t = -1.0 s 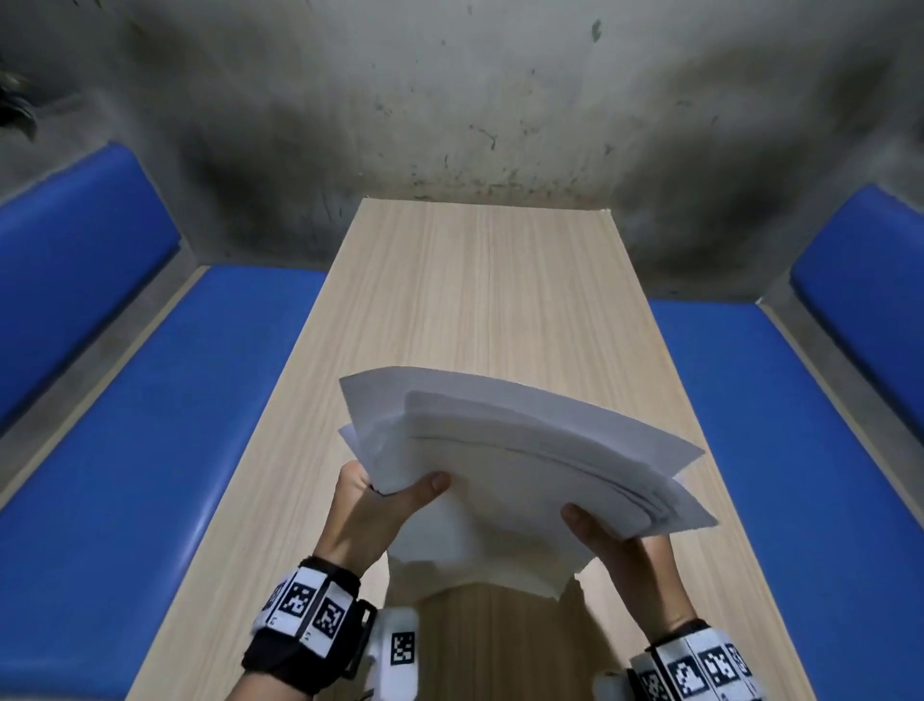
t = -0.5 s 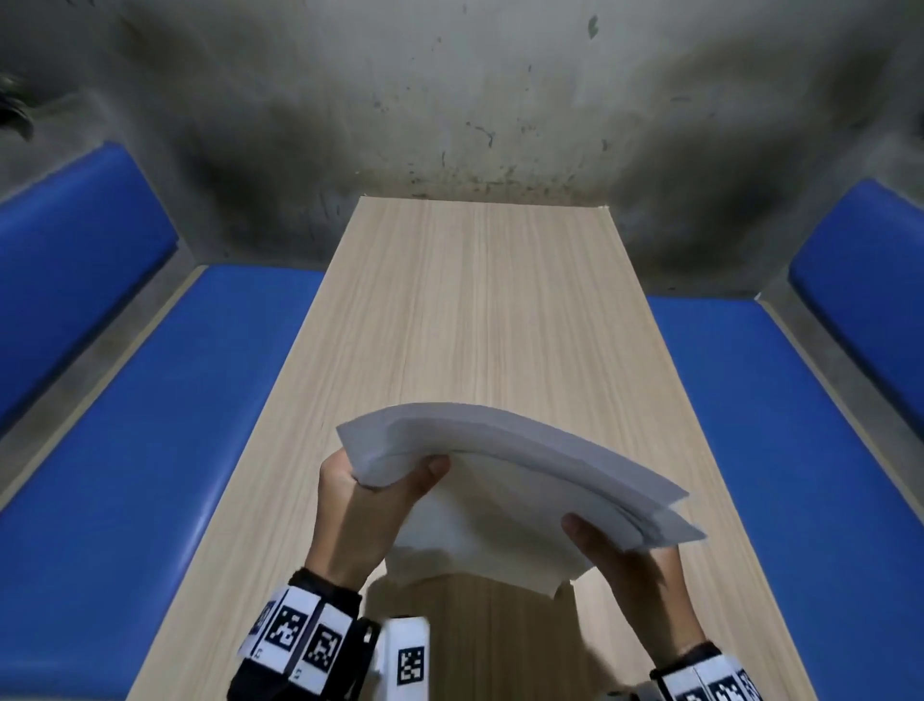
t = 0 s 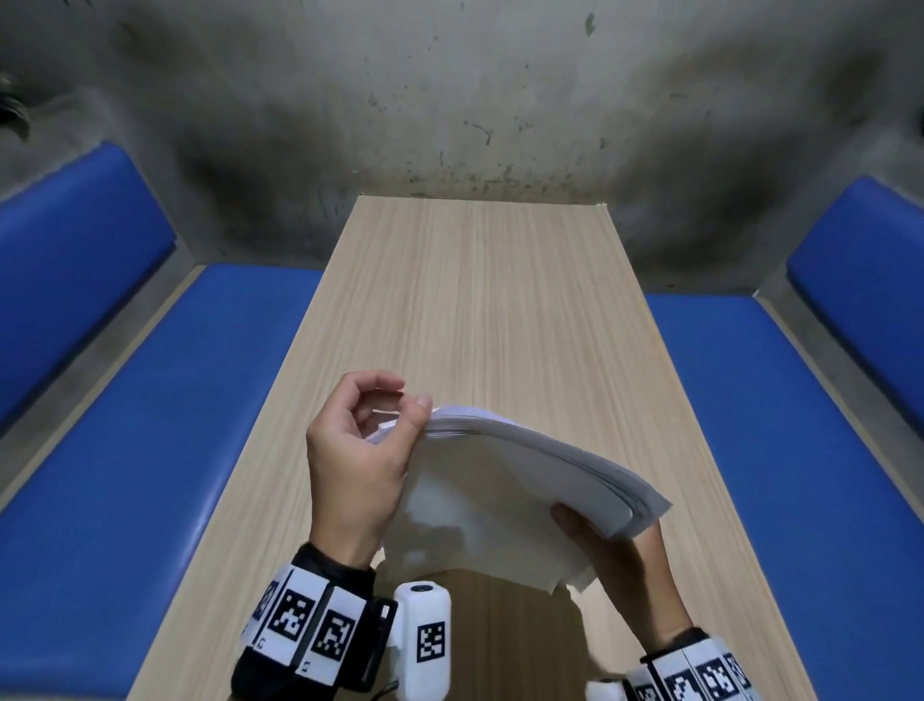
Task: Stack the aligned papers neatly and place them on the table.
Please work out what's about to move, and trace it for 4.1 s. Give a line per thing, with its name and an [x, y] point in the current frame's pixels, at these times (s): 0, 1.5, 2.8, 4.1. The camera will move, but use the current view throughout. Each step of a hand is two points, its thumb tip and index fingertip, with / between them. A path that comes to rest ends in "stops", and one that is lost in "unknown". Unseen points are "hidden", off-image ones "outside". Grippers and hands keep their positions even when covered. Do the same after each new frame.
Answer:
stack of white papers: [505, 494] [505, 446] [518, 460] [473, 481]
left hand: [427, 391]/[409, 387] [430, 444]/[416, 467] [443, 455]/[442, 435] [420, 514]/[420, 504]
right hand: [556, 512]/[569, 486] [556, 470]/[571, 464] [570, 484]/[595, 453] [535, 552]/[524, 551]

